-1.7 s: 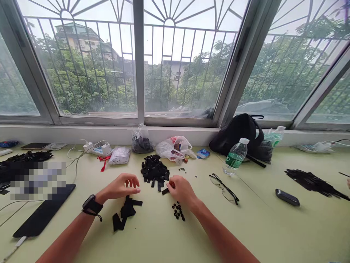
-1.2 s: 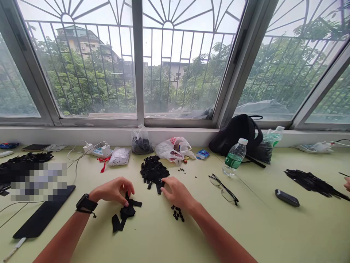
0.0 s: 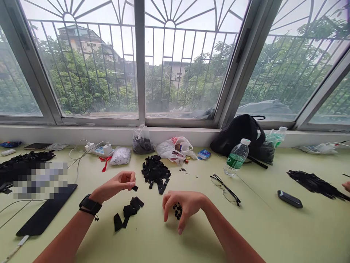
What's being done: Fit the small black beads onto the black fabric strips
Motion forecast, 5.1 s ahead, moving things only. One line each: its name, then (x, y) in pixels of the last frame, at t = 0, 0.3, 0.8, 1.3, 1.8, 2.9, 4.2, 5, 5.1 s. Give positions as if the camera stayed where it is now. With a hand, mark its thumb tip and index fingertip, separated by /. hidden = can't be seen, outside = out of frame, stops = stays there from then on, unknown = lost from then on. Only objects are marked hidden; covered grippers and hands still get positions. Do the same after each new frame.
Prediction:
black fabric strip: (135, 188) (137, 183) (138, 180) (139, 180) (137, 180) (134, 187) (151, 186) (154, 191) (153, 191)
left hand: (137, 184)/(129, 186) (138, 179)/(131, 185) (141, 176)/(133, 185) (142, 177)/(138, 185) (142, 175)/(135, 185) (143, 179)/(138, 188) (156, 195)/(157, 191) stops
right hand: (177, 237)/(166, 223) (175, 233)/(168, 225) (174, 224)/(167, 215) (177, 219)/(171, 209) (178, 219)/(174, 210) (173, 209)/(173, 204) (158, 194)/(156, 194) stops

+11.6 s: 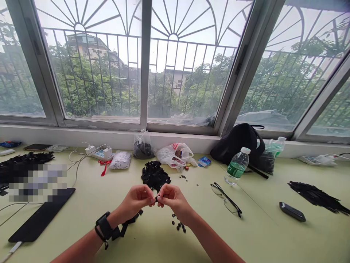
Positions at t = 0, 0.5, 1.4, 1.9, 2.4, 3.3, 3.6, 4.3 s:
black fabric strip: (156, 198) (155, 195) (156, 195) (156, 194) (157, 195) (157, 195) (154, 202) (149, 203)
right hand: (158, 200)/(161, 199) (157, 197)/(160, 194) (156, 196)/(159, 194) (157, 195)/(160, 194) (158, 198)/(163, 195) (156, 200)/(157, 195) (157, 201)/(158, 195) (183, 234)/(174, 211)

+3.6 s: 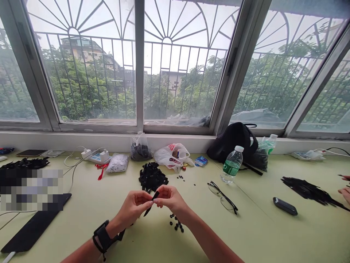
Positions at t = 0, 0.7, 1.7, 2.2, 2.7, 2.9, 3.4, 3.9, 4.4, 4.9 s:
black fabric strip: (151, 203) (147, 205) (147, 209) (147, 208) (148, 212) (150, 214) (151, 216) stops
small black bead: hidden hidden (171, 216) (171, 216) (161, 208) (156, 205) hidden hidden hidden hidden
left hand: (154, 203)/(155, 203) (152, 201)/(150, 202) (153, 203)/(157, 202) (154, 203)/(157, 200) (156, 207)/(158, 204) (158, 209)/(159, 206) (159, 211)/(158, 205) (159, 208)/(157, 201) stops
right hand: (154, 202)/(156, 196) (181, 234)/(172, 212) (173, 218)/(172, 216) (174, 217)/(174, 215) (167, 208)/(168, 209) (159, 208)/(161, 208) stops

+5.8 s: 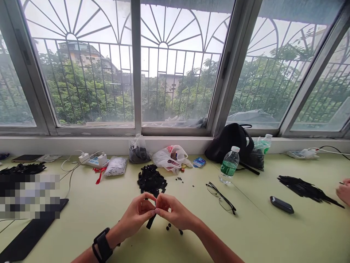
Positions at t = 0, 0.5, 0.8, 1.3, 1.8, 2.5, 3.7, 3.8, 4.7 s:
black fabric strip: (151, 218) (153, 220) (151, 221) (153, 214) (152, 213) (156, 198) stops
black fabric strip: hidden hidden hidden hidden hidden hidden (139, 214) (141, 210) (144, 205)
left hand: (158, 211)/(157, 203) (157, 213)/(155, 205) (157, 213)/(154, 207) (157, 209)/(156, 202) (156, 210)/(157, 207) (149, 210)/(152, 200) (141, 211)/(145, 207) (142, 208)/(145, 204) (148, 200)/(149, 199)
right hand: (155, 212)/(159, 212) (155, 213)/(158, 212) (155, 215)/(158, 213) (157, 209)/(156, 202) (157, 207)/(159, 204) (161, 205)/(161, 206) (171, 226)/(169, 219) (171, 230)/(168, 220) (166, 235)/(164, 227)

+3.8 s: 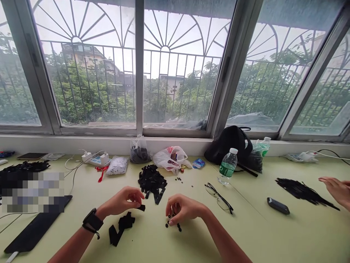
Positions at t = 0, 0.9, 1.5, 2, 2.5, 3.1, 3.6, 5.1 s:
black fabric strip: (141, 207) (144, 203) (144, 205) (147, 208) (147, 210) (146, 213) (148, 209) (151, 210)
left hand: (143, 205)/(145, 202) (148, 198)/(149, 197) (149, 202)/(150, 197) (150, 204)/(150, 198) (153, 204)/(156, 205) (154, 204)/(156, 202) (153, 204)/(154, 202) (156, 207)/(157, 200)
right hand: (171, 228)/(168, 218) (165, 232)/(163, 225) (167, 229)/(165, 223) (165, 217)/(164, 215) (167, 211)/(162, 210) (169, 211)/(161, 209) (169, 211)/(162, 210) (158, 206)/(159, 204)

